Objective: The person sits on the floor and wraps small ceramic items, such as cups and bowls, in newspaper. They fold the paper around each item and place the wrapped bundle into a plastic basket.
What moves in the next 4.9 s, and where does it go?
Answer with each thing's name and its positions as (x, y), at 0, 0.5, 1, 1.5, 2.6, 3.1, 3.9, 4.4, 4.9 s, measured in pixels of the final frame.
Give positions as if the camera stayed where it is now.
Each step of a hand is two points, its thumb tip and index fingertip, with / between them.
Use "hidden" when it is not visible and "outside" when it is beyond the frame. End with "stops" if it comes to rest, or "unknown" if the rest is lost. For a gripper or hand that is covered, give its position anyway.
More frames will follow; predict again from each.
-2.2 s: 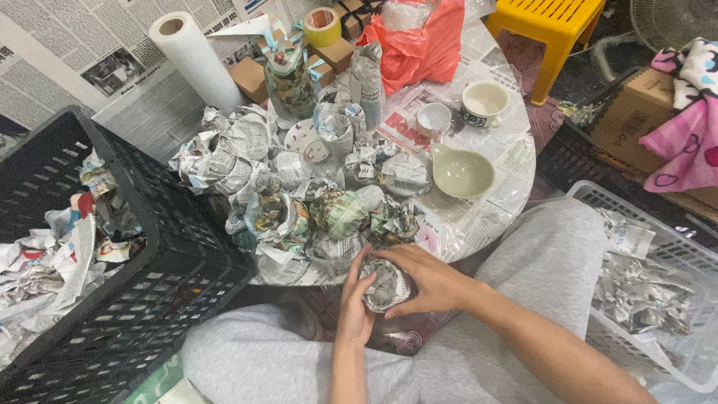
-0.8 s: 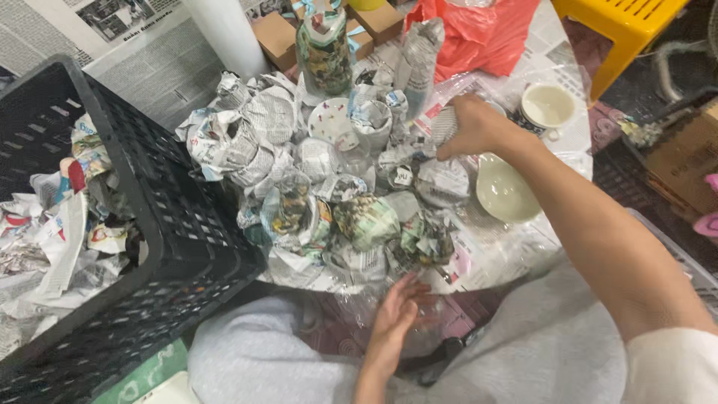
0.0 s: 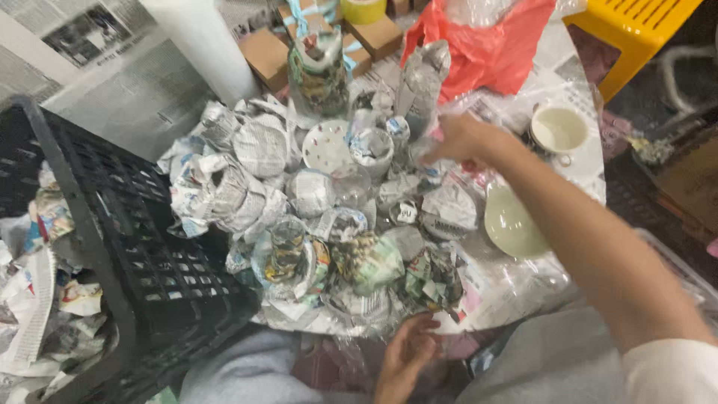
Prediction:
newspaper-wrapped small cup: (426, 153) (442, 162) stops
newspaper sheet with blue headline: hidden hidden hidden hidden hidden (649, 337) outside (511, 333) (456, 373)
left hand: (432, 340)/(430, 314) (467, 350)/(459, 323) outside outside outside outside outside (463, 323)/(474, 309) (420, 385)/(417, 302)
right hand: (428, 166)/(446, 141) (543, 249)/(544, 219) (677, 383)/(713, 346) (680, 383)/(700, 373) (706, 373)/(711, 376) (628, 360)/(633, 325) outside (583, 369)/(568, 349) (500, 352)/(509, 355)

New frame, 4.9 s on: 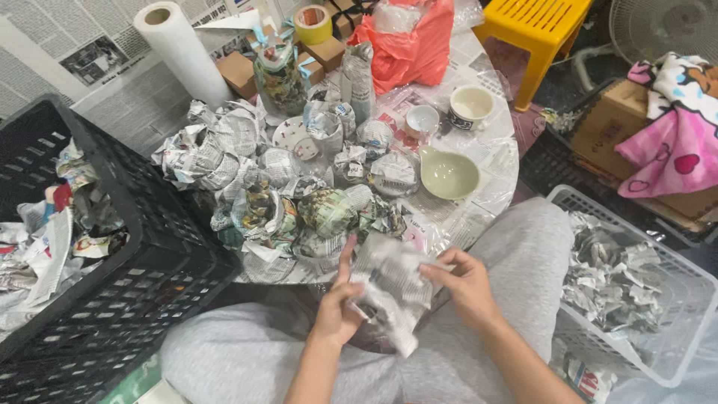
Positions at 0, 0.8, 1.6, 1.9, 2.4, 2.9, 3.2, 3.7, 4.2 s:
newspaper sheet with blue headline: (390, 286) (410, 294) (398, 253) (366, 245) (386, 284) (388, 301) (398, 301) (388, 301) (376, 295)
small clear glass: hidden hidden hidden hidden (413, 134) (415, 137) (428, 121) (449, 156) (361, 300)
left hand: (355, 287)/(353, 237) (373, 289)/(376, 261) (373, 295)/(370, 272) (345, 253)/(337, 241) (359, 270)/(345, 253) (366, 274)/(359, 260) (364, 276)/(357, 260) (359, 269)/(356, 252) (362, 264)/(363, 256)
right hand: (426, 268)/(433, 269) (459, 242)/(453, 246) (447, 211)/(448, 206) (413, 207)/(425, 183) (400, 156)/(404, 137) (394, 155)/(409, 132) (406, 134)/(421, 110) (435, 181)/(447, 155) (396, 322)/(377, 314)

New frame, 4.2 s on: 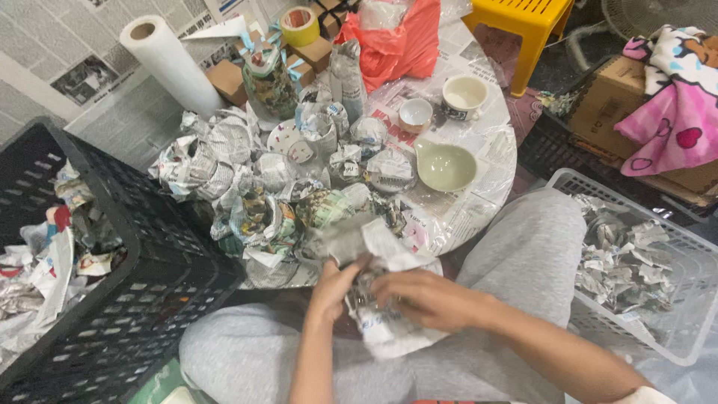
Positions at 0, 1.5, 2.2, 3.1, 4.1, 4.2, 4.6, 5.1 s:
newspaper sheet with blue headline: (379, 286) (354, 239) (350, 246) (362, 263) (339, 289) (341, 284) (363, 270) (392, 236)
left hand: (364, 257)/(365, 249) (353, 263)/(355, 252) (337, 276)/(337, 254) (341, 273)/(344, 248) (328, 267)/(342, 248) (330, 271)/(348, 249) (358, 271)/(365, 255) (379, 274)/(353, 253)
right hand: (399, 312)/(380, 304) (377, 292)/(363, 254) (405, 281)/(390, 234) (397, 268)/(392, 245) (375, 294)/(375, 252) (373, 297)/(381, 247) (383, 285)/(386, 256) (418, 244)/(410, 242)

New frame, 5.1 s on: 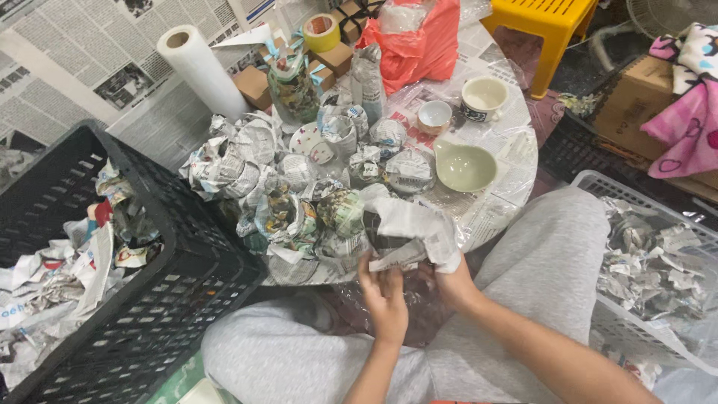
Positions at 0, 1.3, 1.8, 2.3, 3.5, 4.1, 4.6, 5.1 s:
newspaper sheet with blue headline: (408, 233) (415, 243) (395, 249) (403, 256) (410, 278) (409, 254) (393, 271) (414, 273)
left hand: (396, 269)/(370, 249) (391, 274)/(391, 259) (389, 269)/(383, 256) (392, 269)/(395, 260) (382, 270)/(385, 258) (412, 277)/(403, 265) (388, 274)/(390, 257) (404, 276)/(400, 266)
right hand: (434, 242)/(427, 241) (429, 245)/(426, 245) (419, 258)/(417, 236) (420, 253)/(413, 241) (411, 273)/(402, 258) (422, 261)/(412, 248) (411, 288)/(403, 262) (427, 256)/(422, 257)

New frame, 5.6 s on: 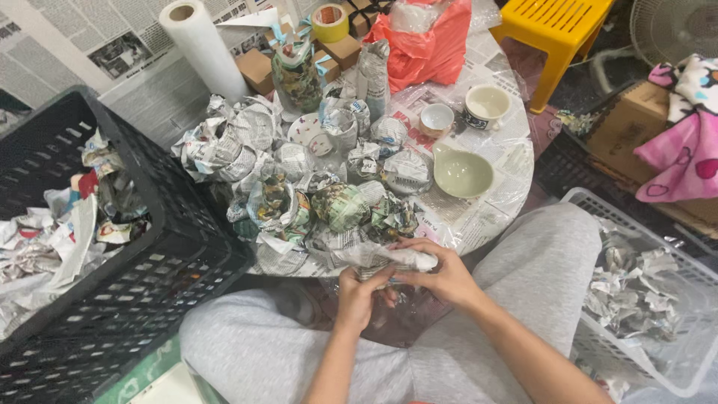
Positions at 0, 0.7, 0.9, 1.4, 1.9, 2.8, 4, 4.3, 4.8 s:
newspaper sheet with blue headline: (390, 260) (396, 257) (397, 261) (397, 262) (400, 273) (403, 277) (407, 98) (394, 90) (389, 108)
left hand: (388, 270)/(391, 265) (400, 276)/(396, 269) (404, 286)/(390, 263) (395, 271)/(393, 260) (383, 262)/(384, 259) (399, 253)/(396, 267) (398, 61)/(395, 76) (383, 74)/(380, 74) (377, 108)/(379, 108)
right hand: (403, 279)/(398, 255) (408, 267)/(403, 251) (410, 264)/(403, 251) (405, 266)/(402, 249) (400, 288)/(400, 265) (413, 293)/(412, 273) (401, 111)/(404, 82) (402, 101)/(395, 82) (404, 111)/(389, 102)

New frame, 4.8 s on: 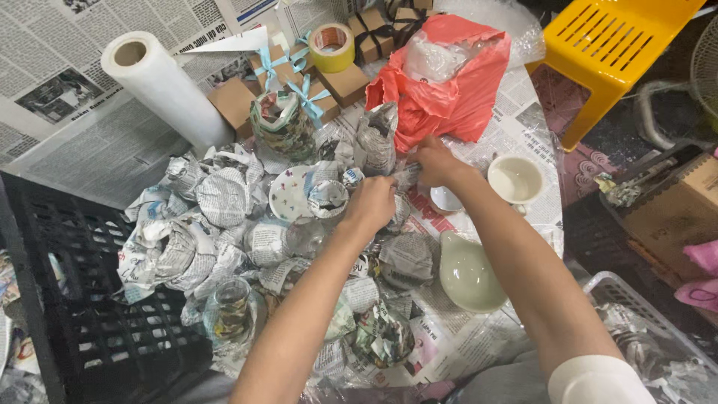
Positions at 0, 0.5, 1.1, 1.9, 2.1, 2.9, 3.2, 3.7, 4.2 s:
newspaper sheet with blue headline: (406, 175) (411, 175) (424, 194) stops
crumpled newspaper scrap: hidden hidden hidden (614, 331) (602, 326) outside outside (680, 385) (670, 360)
left hand: (391, 188)/(394, 185) (410, 204)/(405, 188) (607, 326)/(620, 301) outside/(643, 400) (644, 400)/(646, 396) outside/(698, 380) outside outside outside
right hand: (424, 176)/(407, 162) (429, 180)/(414, 149) (620, 319)/(615, 288) (601, 366)/(604, 341) (567, 340)/(582, 316) outside outside (644, 381)/(647, 376) (643, 342)/(645, 339)

